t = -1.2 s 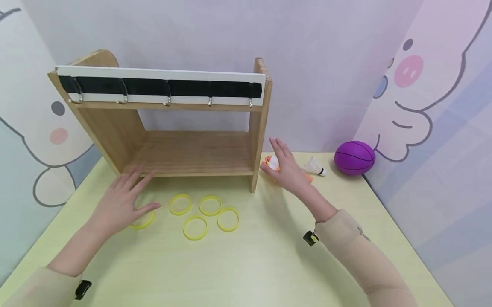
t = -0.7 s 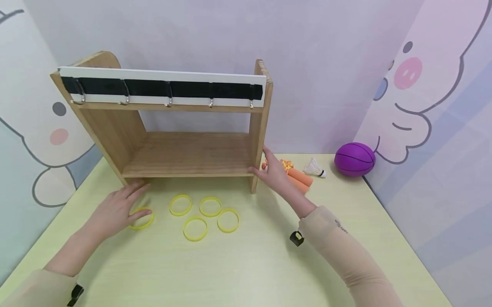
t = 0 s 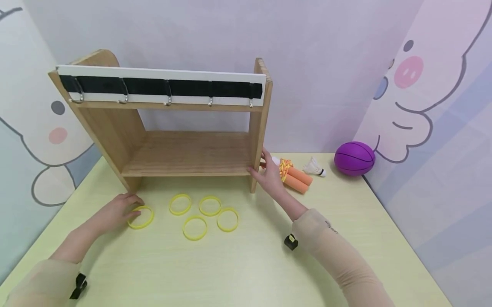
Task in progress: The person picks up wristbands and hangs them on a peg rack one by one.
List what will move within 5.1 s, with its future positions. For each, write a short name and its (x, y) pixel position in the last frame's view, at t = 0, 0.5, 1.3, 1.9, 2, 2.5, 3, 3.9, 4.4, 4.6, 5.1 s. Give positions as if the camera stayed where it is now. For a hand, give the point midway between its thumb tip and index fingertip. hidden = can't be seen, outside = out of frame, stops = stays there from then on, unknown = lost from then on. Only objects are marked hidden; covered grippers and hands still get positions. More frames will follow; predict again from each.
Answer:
yellow wristband: (140, 217) (140, 218) (141, 202) (133, 176) (127, 169) (108, 136) (100, 128) (87, 114) stops
left hand: (137, 212) (133, 210) (132, 193) (113, 170) (106, 162) (79, 127) unknown

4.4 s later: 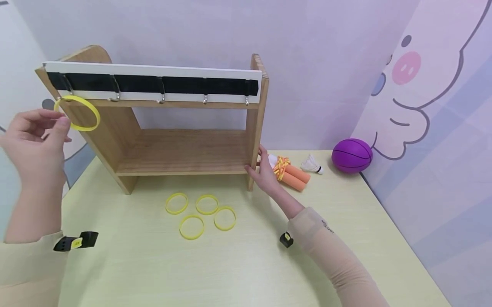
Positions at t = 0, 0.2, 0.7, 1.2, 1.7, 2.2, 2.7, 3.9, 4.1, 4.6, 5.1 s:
yellow wristband: (191, 227) (191, 227) (191, 227) (191, 227) (191, 227) (191, 227) (192, 227) (188, 206) (185, 199) (164, 172) (145, 140)
left hand: (56, 113) (79, 122) (132, 148) (174, 184) (187, 210) (189, 220) (190, 219) (185, 197) (179, 190) (153, 161) (126, 125)

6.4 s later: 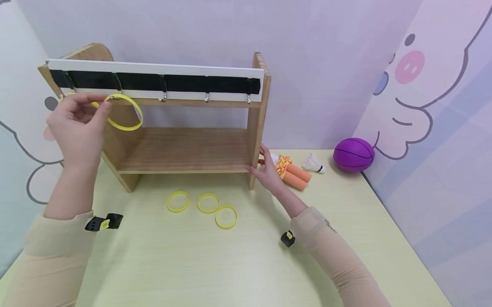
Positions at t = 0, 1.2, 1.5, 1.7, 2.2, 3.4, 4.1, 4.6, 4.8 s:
yellow wristband: (178, 201) (178, 201) (178, 201) (178, 201) (177, 202) (178, 202) (181, 200) (186, 197) (188, 195)
left hand: (101, 94) (173, 166) (181, 187) (182, 196) (176, 215) (177, 211) (178, 201) (183, 194) (185, 192)

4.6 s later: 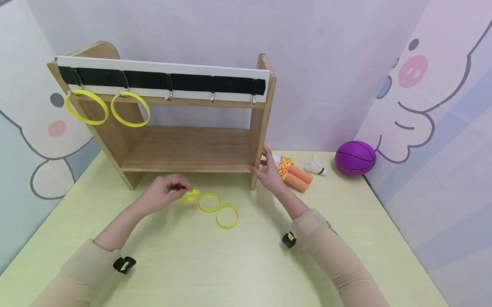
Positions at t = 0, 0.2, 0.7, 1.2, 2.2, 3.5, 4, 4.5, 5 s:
yellow wristband: (189, 195) (191, 193) (191, 180) (189, 171) (174, 137) (171, 111) stops
left hand: (186, 192) (188, 190) (187, 175) (184, 159) (168, 122) (163, 92) (158, 88) (177, 116) (202, 165)

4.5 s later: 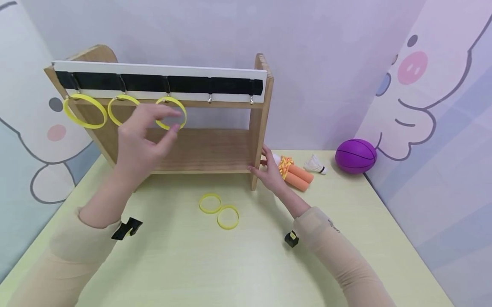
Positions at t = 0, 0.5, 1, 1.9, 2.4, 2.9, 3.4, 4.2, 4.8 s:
yellow wristband: (211, 203) (211, 203) (211, 203) (209, 203) (210, 203) (210, 202) (209, 203) (211, 198) (214, 177)
left hand: (175, 118) (201, 167) (203, 196) (204, 215) (203, 214) (205, 211) (205, 208) (206, 196) (202, 173)

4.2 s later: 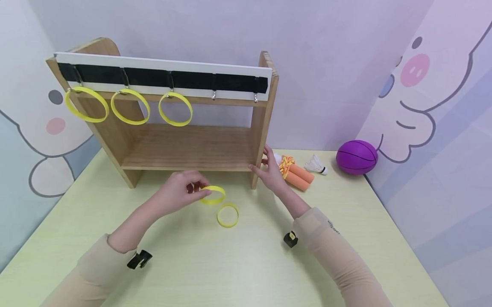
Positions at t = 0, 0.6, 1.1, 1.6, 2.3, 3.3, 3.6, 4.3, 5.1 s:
yellow wristband: (212, 195) (216, 174) (218, 147) (216, 113) stops
left hand: (208, 194) (205, 170) (201, 146) (201, 122) (202, 120) (216, 156) (225, 176) (227, 206) (223, 211)

